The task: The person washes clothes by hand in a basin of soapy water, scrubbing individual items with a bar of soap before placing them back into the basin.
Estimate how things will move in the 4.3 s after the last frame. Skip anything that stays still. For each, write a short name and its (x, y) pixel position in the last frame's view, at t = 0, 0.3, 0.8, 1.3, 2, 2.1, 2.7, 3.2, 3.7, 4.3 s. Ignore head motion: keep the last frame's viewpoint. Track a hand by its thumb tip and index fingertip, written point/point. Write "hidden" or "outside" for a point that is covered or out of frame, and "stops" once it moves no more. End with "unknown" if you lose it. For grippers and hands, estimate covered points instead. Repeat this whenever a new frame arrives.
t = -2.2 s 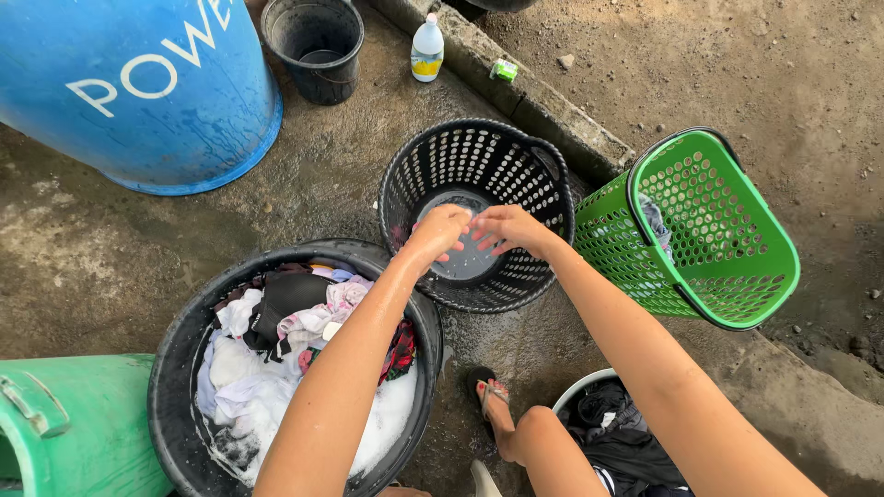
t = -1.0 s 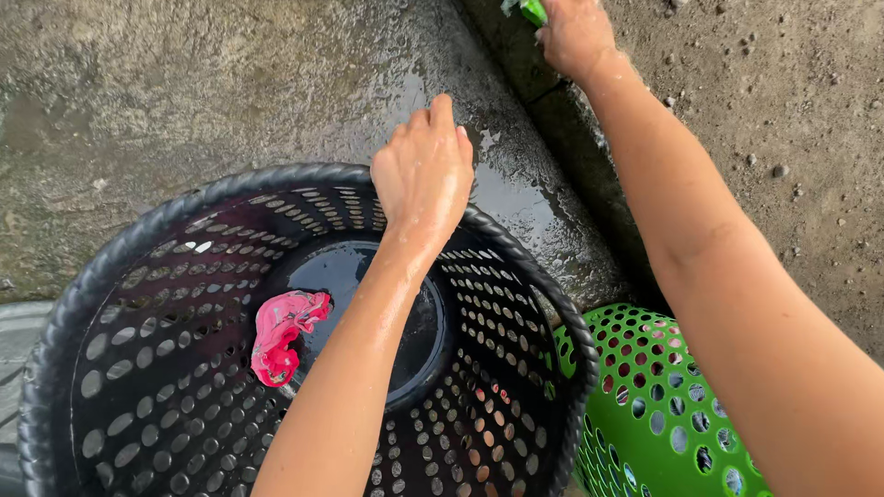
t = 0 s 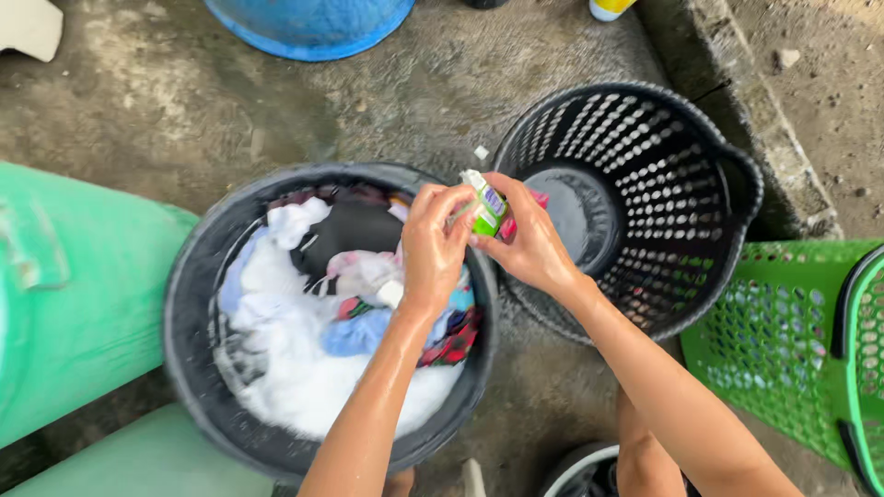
green soap wrapper: (485, 204) (473, 239) (433, 227) (404, 263) (492, 359) (491, 340) (386, 388) outside (326, 465) outside
left hand: (474, 213)/(469, 197) (461, 232)/(461, 223) (405, 160)/(417, 164) (382, 151)/(386, 159) (465, 313)/(447, 219) (461, 304)/(438, 218) (429, 311)/(386, 291) (364, 325)/(345, 318) (370, 334)/(348, 312) (368, 363)/(350, 366)
right hand: (472, 236)/(486, 169) (466, 227)/(465, 197) (458, 208)/(430, 164) (413, 234)/(405, 197) (424, 214)/(404, 212) (422, 209)/(403, 211) (444, 235)/(445, 259) (374, 334)/(381, 303) (394, 309)/(400, 266) (391, 325)/(357, 314)

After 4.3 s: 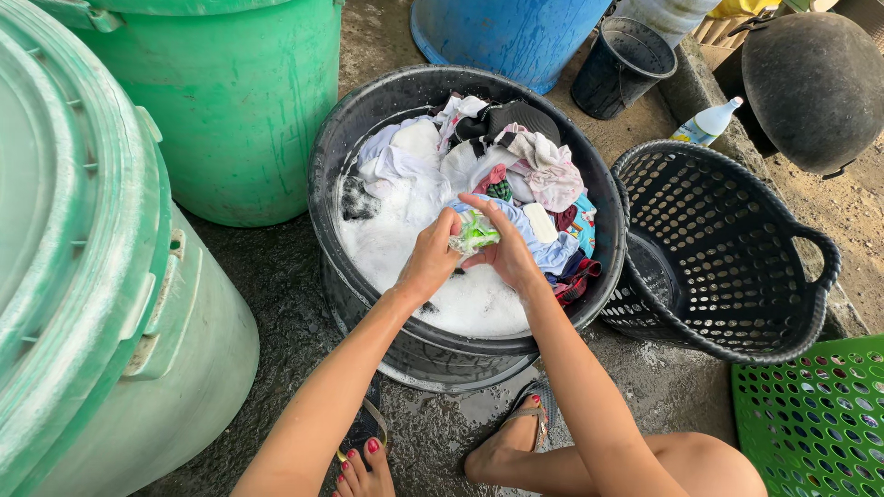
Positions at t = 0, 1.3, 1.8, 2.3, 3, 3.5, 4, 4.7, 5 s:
green soap wrapper: (474, 232) (509, 213) (468, 219) (471, 216) (398, 185) hidden hidden (530, 232) (810, 166)
ridged white soap bar: hidden hidden hidden (476, 236) (463, 257) hidden hidden hidden hidden
left hand: (460, 238)/(453, 231) (452, 233)/(453, 233) (463, 230)/(453, 222) (465, 244)/(466, 220) (378, 183)/(378, 179) (423, 265)/(427, 257) (454, 262)/(441, 265) (524, 193)/(540, 224) (564, 252)/(554, 253)
right hand: (491, 211)/(464, 206) (524, 205)/(530, 204) (485, 223)/(474, 224) (487, 222)/(478, 222) (476, 247)/(470, 238) (457, 282)/(457, 263) (462, 274)/(456, 254) (531, 238)/(537, 219) (757, 157)/(767, 141)

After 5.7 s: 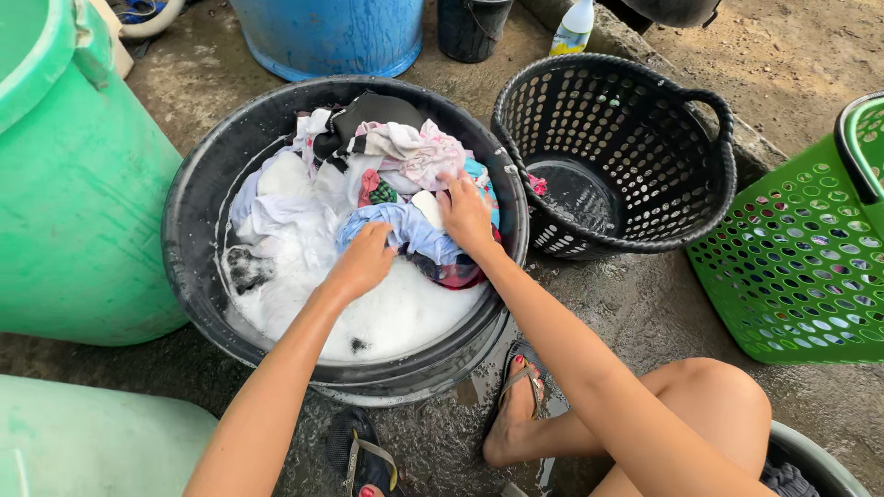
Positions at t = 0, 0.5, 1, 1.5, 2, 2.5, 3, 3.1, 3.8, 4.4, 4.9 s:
ridged white soap bar: hidden hidden hidden hidden (406, 264) (484, 170) (483, 164) (469, 158) (432, 138) (391, 239) (398, 243)
thin white soap bar: (428, 210) (433, 190) (437, 173) (440, 157) (462, 163) (462, 163) (477, 148) (462, 143) (431, 119) (370, 206) (394, 233)
turquoise cartoon-print garment: (482, 189) (482, 189) (482, 189) (482, 189) (482, 189) (469, 212) (459, 241) (442, 240) (346, 253) (313, 245) (313, 245)
light blue garment: (398, 228) (367, 248) (352, 242) (366, 240) stops
pale pink and white cloth: (412, 149) (412, 149) (412, 149) (412, 149) (412, 149) (412, 149) (412, 149) (412, 149) (389, 142) (403, 148) (403, 148)
left hand: (397, 250)/(394, 226) (367, 323)/(371, 298) (374, 301)/(371, 297) (390, 310)/(386, 301) (395, 243)/(376, 228) (473, 242)/(485, 228) (418, 255)/(420, 249) (402, 228)/(408, 224) (343, 258)/(319, 247) (376, 208)/(371, 209) (387, 220)/(387, 209)
right hand: (437, 194)/(442, 177) (423, 286)/(410, 259) (410, 269)/(381, 256) (432, 162)/(434, 130) (404, 240)/(393, 231) (474, 182)/(475, 144) (472, 169)/(470, 131) (464, 161)/(456, 121) (427, 128)/(429, 98) (385, 186)/(371, 194) (425, 181)/(400, 204)

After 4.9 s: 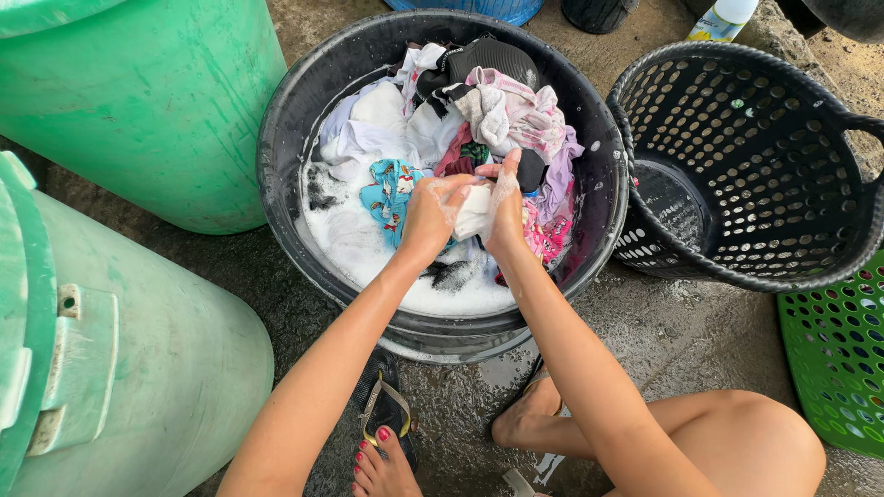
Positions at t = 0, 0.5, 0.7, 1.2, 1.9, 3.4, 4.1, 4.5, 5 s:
ridged white soap bar: (471, 214) (485, 213) (469, 193) (496, 201) (541, 213) (419, 181) (434, 173) (455, 191) (383, 215)
thin white soap bar: (474, 203) hidden hidden hidden hidden hidden hidden (486, 166) hidden
turquoise cartoon-print garment: (392, 196) (392, 196) (417, 208) (417, 220) (431, 205) (384, 202) (387, 215) (360, 157) (369, 221)
left hand: (468, 188)/(469, 176) (462, 204)/(473, 190) (404, 210)/(398, 205) (395, 197)/(402, 205) (335, 192)/(368, 174) (387, 187)/(408, 171) (371, 192)/(407, 181) (309, 154)/(352, 137) (384, 211)/(409, 195)
right hand: (516, 155)/(481, 173) (486, 173)/(487, 179) (436, 195)/(456, 197) (431, 228)/(437, 219) (529, 174)/(528, 152) (405, 169)/(414, 159) (417, 164)/(416, 173) (464, 171)/(444, 161) (378, 216)/(389, 194)

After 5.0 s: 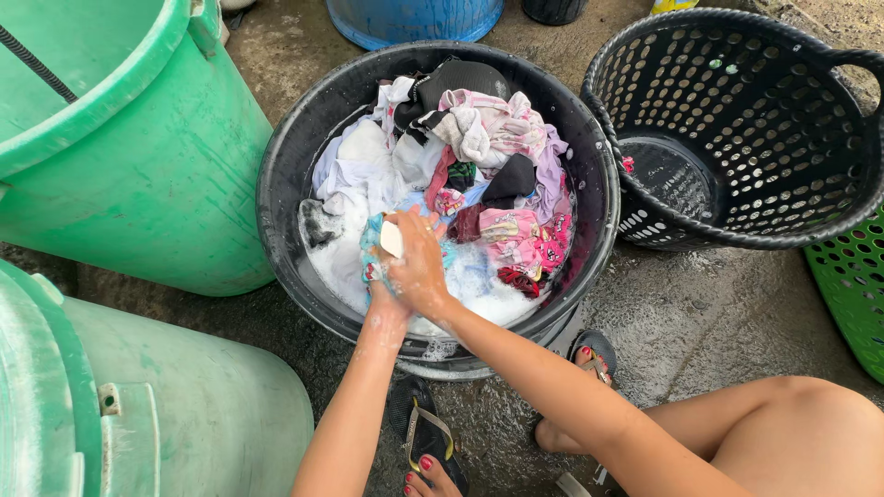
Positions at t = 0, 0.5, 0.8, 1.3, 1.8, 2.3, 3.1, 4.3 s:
ridged white soap bar: (391, 240) (455, 212) (503, 191) (488, 182) stops
turquoise cartoon-print garment: (378, 251) (387, 205) (390, 224) (397, 236) (366, 228) (371, 252) (408, 240) (409, 277)
left hand: (391, 238)/(411, 217) (347, 198)/(384, 176) (337, 207)/(376, 186) (371, 222)/(392, 208) (313, 228)/(342, 200) (364, 229)/(387, 225) (383, 227)/(408, 218) (373, 230)/(394, 231)
right hand: (385, 244)/(392, 221) (453, 177)/(430, 161) (456, 162)/(430, 165) (341, 255)/(378, 260) (406, 177)/(412, 180) (317, 303)/(357, 292) (398, 175)/(382, 198) (339, 232)/(377, 231)

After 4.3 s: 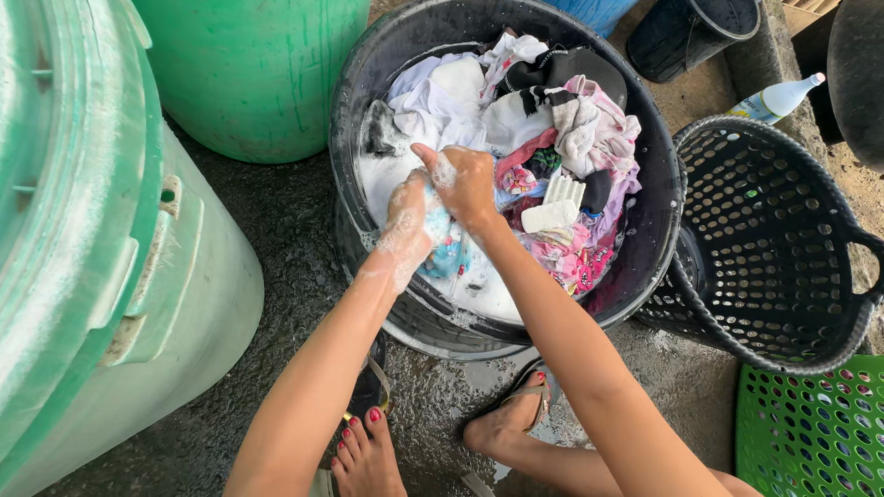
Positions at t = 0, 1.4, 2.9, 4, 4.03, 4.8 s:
turquoise cartoon-print garment: (442, 237) (462, 236) (451, 268) (463, 236) (463, 240) (488, 241)
left hand: (431, 176)/(448, 189) (448, 169)/(451, 170) (437, 242)/(425, 237) (452, 179)/(459, 189) (451, 178)/(456, 191) (471, 174)/(480, 188)
right hand: (413, 156)/(446, 178) (439, 156)/(459, 177) (454, 249)/(449, 234) (413, 175)/(426, 202) (419, 165)/(431, 194) (401, 213)/(422, 223)

